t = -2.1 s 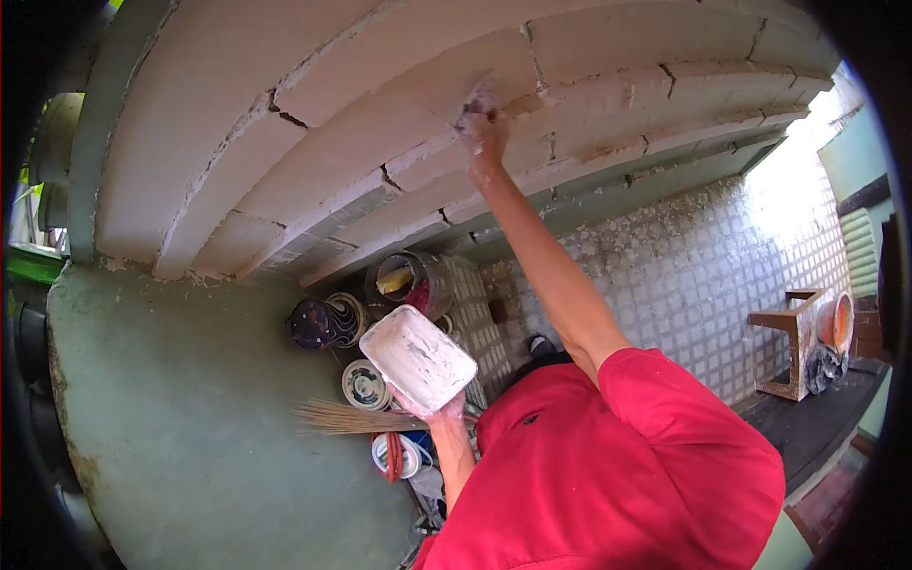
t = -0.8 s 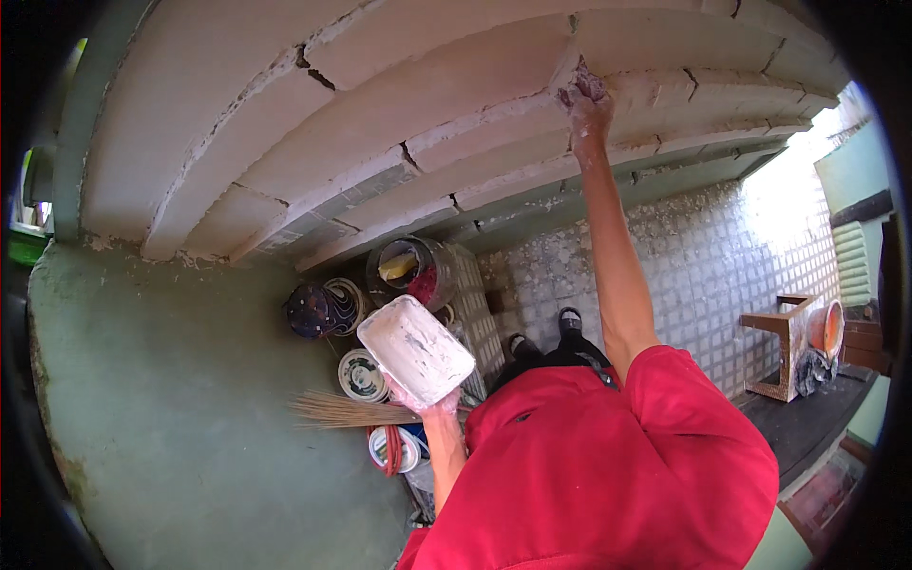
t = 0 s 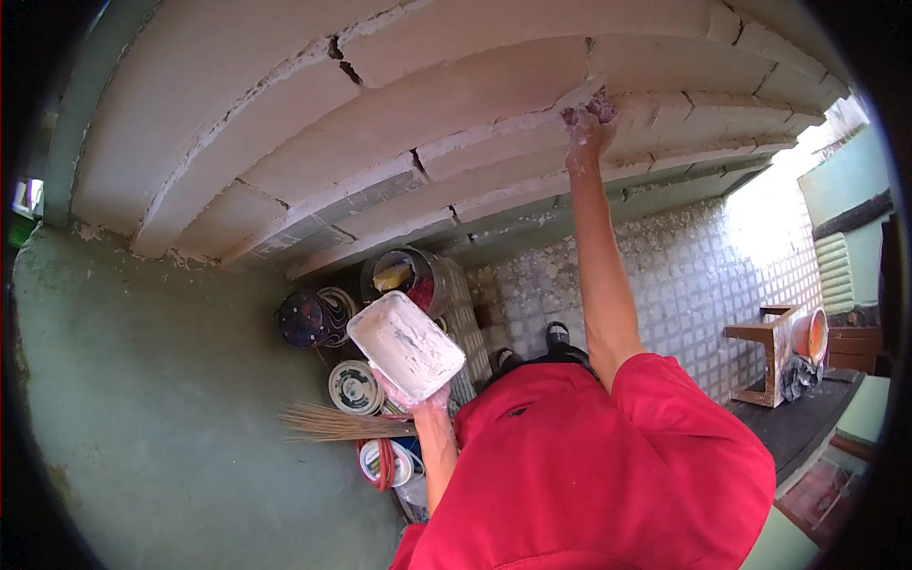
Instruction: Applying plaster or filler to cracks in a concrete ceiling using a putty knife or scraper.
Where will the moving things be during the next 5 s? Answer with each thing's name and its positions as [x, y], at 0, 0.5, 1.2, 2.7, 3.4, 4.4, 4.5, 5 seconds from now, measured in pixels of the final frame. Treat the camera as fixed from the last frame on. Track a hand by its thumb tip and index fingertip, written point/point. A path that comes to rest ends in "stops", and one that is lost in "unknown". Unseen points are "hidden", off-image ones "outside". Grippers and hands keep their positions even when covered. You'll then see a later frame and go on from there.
white rectangular plaster tub: [406, 346] [420, 326] [414, 330] [408, 353] [388, 370] hidden hidden hidden
red-handled plaster scraper: [581, 101] [597, 106] [538, 122] [513, 78] [472, 108] [432, 112] [430, 88] [414, 117]
left hand: [370, 365]/[387, 328] [380, 347]/[400, 310] [378, 351]/[396, 314] [371, 377]/[388, 334] [354, 389]/[370, 351] unknown
right hand: [579, 107]/[585, 107] [587, 113]/[593, 120] [541, 122]/[547, 113] [506, 108]/[506, 72] [467, 125]/[449, 96] [447, 135]/[427, 106] [435, 115]/[411, 85] [426, 136]/[403, 109]

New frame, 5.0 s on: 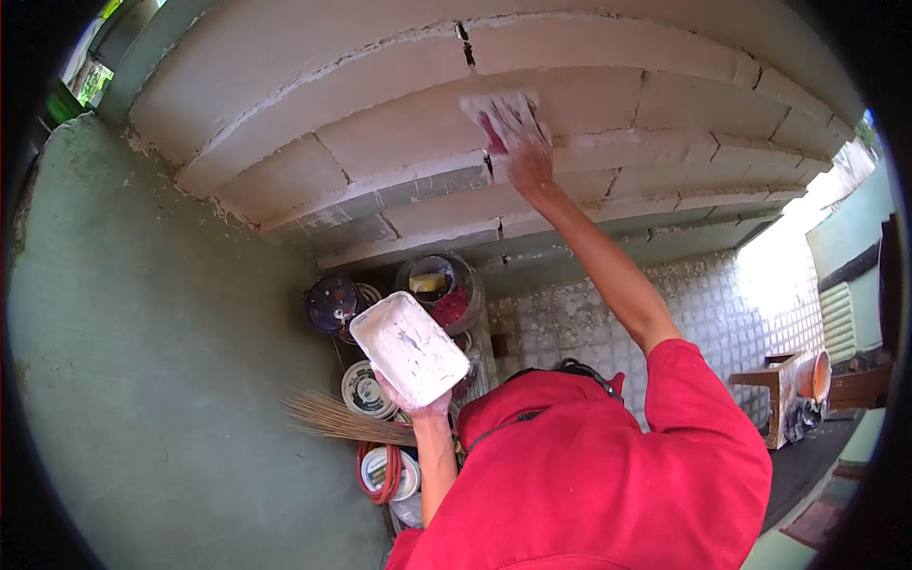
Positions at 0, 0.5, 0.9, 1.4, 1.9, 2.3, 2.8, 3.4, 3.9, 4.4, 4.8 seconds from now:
white rectangular plaster tub: hidden [395, 367] [396, 357] [393, 360] [389, 368] [397, 376] [394, 389] [397, 385] [405, 384] stops
red-handled plaster scraper: [499, 115] [492, 125] [506, 138] [590, 98] [470, 123] [532, 93] [485, 127] [501, 139] [521, 145] [513, 129] [547, 116]
right hand: [505, 135]/[491, 106] [492, 143]/[482, 115] [507, 151]/[490, 130] [586, 118]/[593, 116] [483, 140]/[467, 107] [533, 122]/[526, 86] [488, 145]/[485, 126] [509, 118]/[500, 123] [513, 131]/[518, 123] [509, 137]/[510, 145] [541, 135]/[549, 126]

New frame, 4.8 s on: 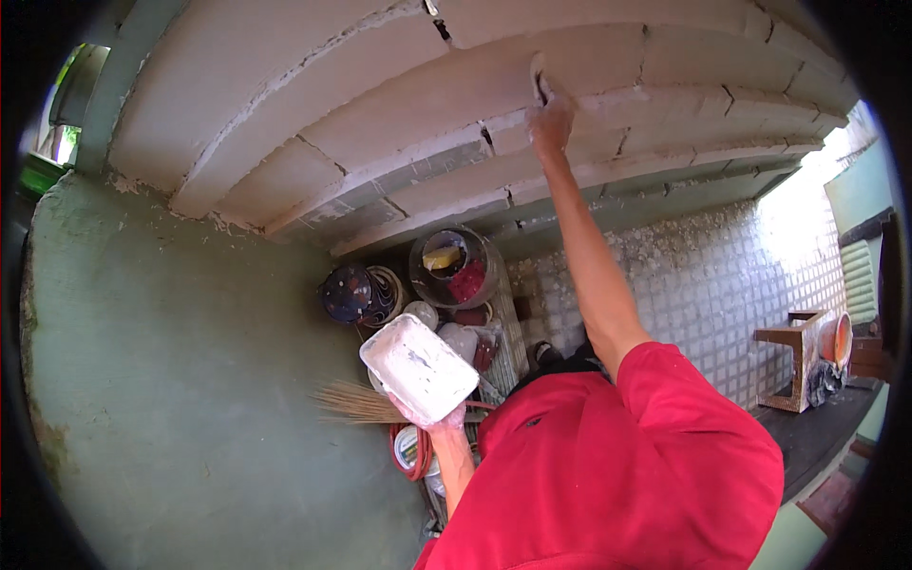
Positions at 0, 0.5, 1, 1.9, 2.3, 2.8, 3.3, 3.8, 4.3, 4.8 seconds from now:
white rectangular plaster tub: [419, 368] [419, 369] [433, 358] [413, 376] [418, 398] [413, 397] [413, 398] [402, 397] [400, 395] [421, 390]
red-handled plaster scraper: [539, 81] [422, 127] [471, 140] [433, 97] [470, 138] [432, 107] [436, 106] [448, 86] [468, 87] [487, 116]
right hand: [535, 102]/[542, 91] [426, 145]/[419, 125] [492, 130]/[480, 115] [437, 76]/[431, 79] [458, 118]/[457, 117] [433, 104]/[439, 97] [437, 119]/[436, 106] [436, 111]/[418, 84] [462, 117]/[439, 94] [502, 138]/[488, 102]

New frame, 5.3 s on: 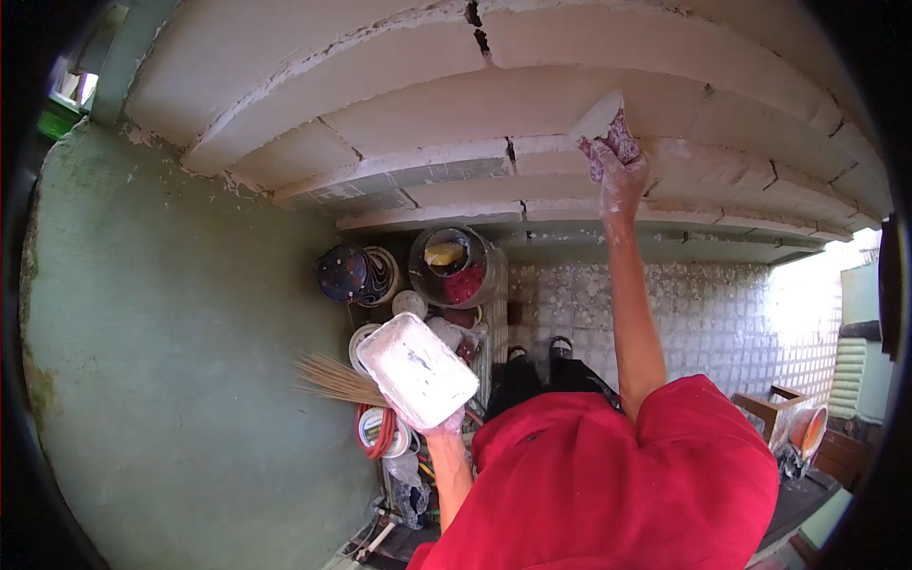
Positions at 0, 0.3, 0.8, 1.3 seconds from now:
white rectangular plaster tub: [418, 372] [400, 360] [388, 353] [388, 364]
red-handled plaster scraper: [603, 125] [593, 118] [435, 127] [487, 108]
left hand: [388, 387]/[398, 353] [374, 380]/[388, 351] [356, 366]/[379, 346] [350, 365]/[373, 333]
right hand: [597, 145]/[601, 128] [581, 133]/[587, 123] [439, 147]/[441, 120] [482, 122]/[490, 93]

